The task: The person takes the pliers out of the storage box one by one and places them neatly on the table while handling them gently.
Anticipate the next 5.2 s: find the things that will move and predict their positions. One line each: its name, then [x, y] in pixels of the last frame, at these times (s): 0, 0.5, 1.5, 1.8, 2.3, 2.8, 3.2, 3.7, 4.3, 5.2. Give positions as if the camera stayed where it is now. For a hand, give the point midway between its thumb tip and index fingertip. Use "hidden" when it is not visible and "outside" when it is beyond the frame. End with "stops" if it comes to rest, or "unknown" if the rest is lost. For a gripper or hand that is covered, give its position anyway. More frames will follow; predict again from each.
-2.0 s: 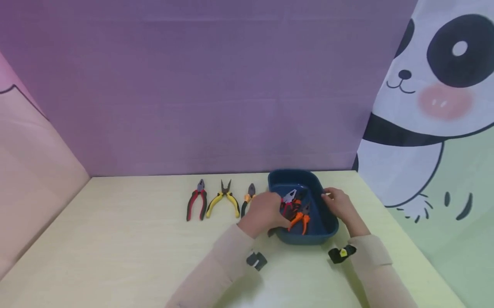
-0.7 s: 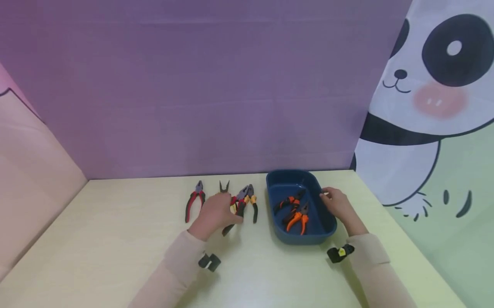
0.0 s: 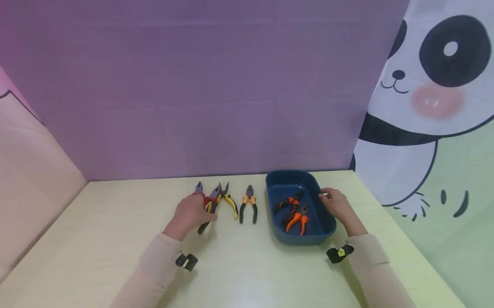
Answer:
red and black combination pliers: [212, 201] [198, 200] [176, 198] stops
left hand: [211, 214] [197, 212] [177, 209] [176, 208] [180, 207] [181, 207] [181, 209] [181, 210] [179, 211] [176, 207]

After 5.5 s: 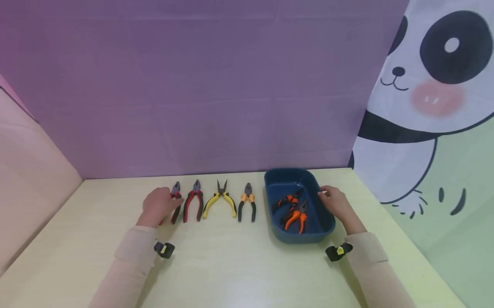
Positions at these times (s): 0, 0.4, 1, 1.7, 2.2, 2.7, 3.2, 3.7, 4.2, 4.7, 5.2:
left hand: [178, 204] [194, 201] [214, 196] [237, 198] [252, 201] [269, 200] [279, 200] [286, 203] [292, 203] [292, 208] [292, 211]

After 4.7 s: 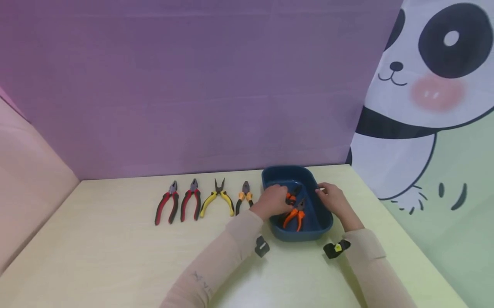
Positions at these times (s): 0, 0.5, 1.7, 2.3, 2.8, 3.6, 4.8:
black and orange long-nose pliers: [291, 198] [292, 198] [292, 197] [293, 197] [294, 197] [292, 196] [295, 185]
left hand: [290, 206] [290, 209] [289, 207] [289, 206] [289, 207] [291, 208] [294, 194]

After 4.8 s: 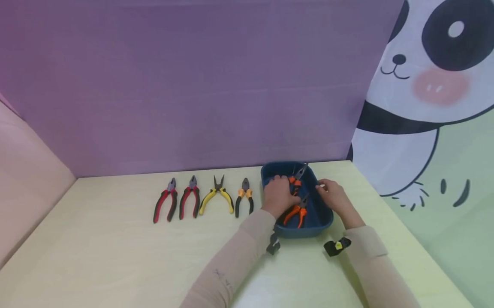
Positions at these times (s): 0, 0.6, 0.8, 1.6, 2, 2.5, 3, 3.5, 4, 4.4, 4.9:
black and orange long-nose pliers: [295, 182] [296, 175] [295, 173] [287, 174] [271, 177] [250, 180] [222, 183] [197, 186] [176, 188] [160, 191] [150, 195]
left hand: [294, 191] [295, 185] [295, 183] [285, 184] [270, 189] [250, 191] [223, 192] [199, 195] [179, 200] [163, 203] [155, 207]

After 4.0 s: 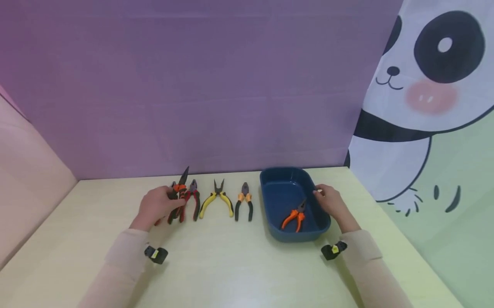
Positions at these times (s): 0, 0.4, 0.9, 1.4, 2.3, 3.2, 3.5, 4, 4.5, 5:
black and orange long-nose pliers: [179, 189] [164, 191] [153, 196] [146, 200] stops
left hand: [180, 202] [165, 204] [156, 208] [149, 211] [146, 212] [149, 209] [155, 208] [173, 204] [198, 200] [228, 200]

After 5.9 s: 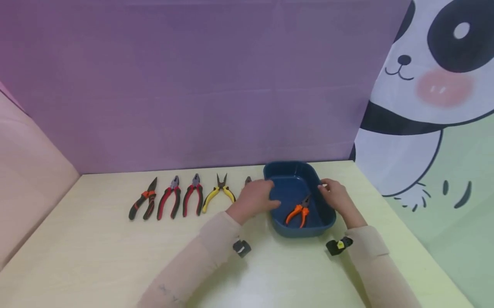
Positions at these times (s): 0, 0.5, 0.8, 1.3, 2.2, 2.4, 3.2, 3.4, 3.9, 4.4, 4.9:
left hand: [278, 196] [296, 204] [300, 209] [305, 220] [304, 222] [304, 224] [303, 223] [303, 223] [304, 221] stops

